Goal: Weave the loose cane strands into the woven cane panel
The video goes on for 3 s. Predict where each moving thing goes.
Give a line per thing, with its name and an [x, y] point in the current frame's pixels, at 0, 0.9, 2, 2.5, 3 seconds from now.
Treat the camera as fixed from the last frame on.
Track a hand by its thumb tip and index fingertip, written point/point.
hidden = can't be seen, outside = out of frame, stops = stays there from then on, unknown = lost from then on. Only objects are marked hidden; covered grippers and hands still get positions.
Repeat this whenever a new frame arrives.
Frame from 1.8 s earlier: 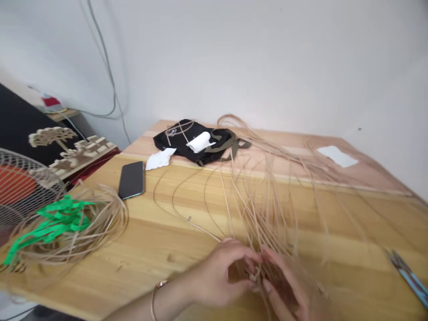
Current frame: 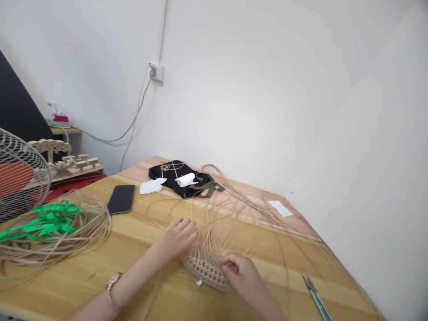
woven cane panel with long loose strands: [207, 271] [192, 261] [200, 267] [199, 260] [191, 262]
left hand: [192, 234]/[195, 236] [195, 219]/[217, 211] [185, 249]/[190, 254] [191, 261]/[191, 263] [185, 255]/[188, 258]
right hand: [226, 267]/[220, 270] [194, 259]/[191, 261] [192, 250]/[192, 256] unknown

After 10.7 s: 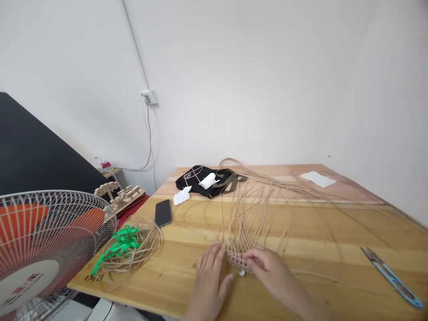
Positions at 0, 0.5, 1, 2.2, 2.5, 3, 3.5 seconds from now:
woven cane panel with long loose strands: [244, 259] [240, 273] [244, 291] [245, 311] [238, 305] [233, 306] [229, 305]
left hand: [224, 273]/[226, 248] [221, 262]/[228, 251] [223, 256]/[226, 255] [221, 256]/[226, 249] stops
right hand: [250, 260]/[242, 264] [231, 241]/[229, 248] [229, 247]/[229, 246] [234, 241]/[231, 248] [235, 257]/[231, 259] [236, 257]/[232, 260] [241, 257]/[236, 254]

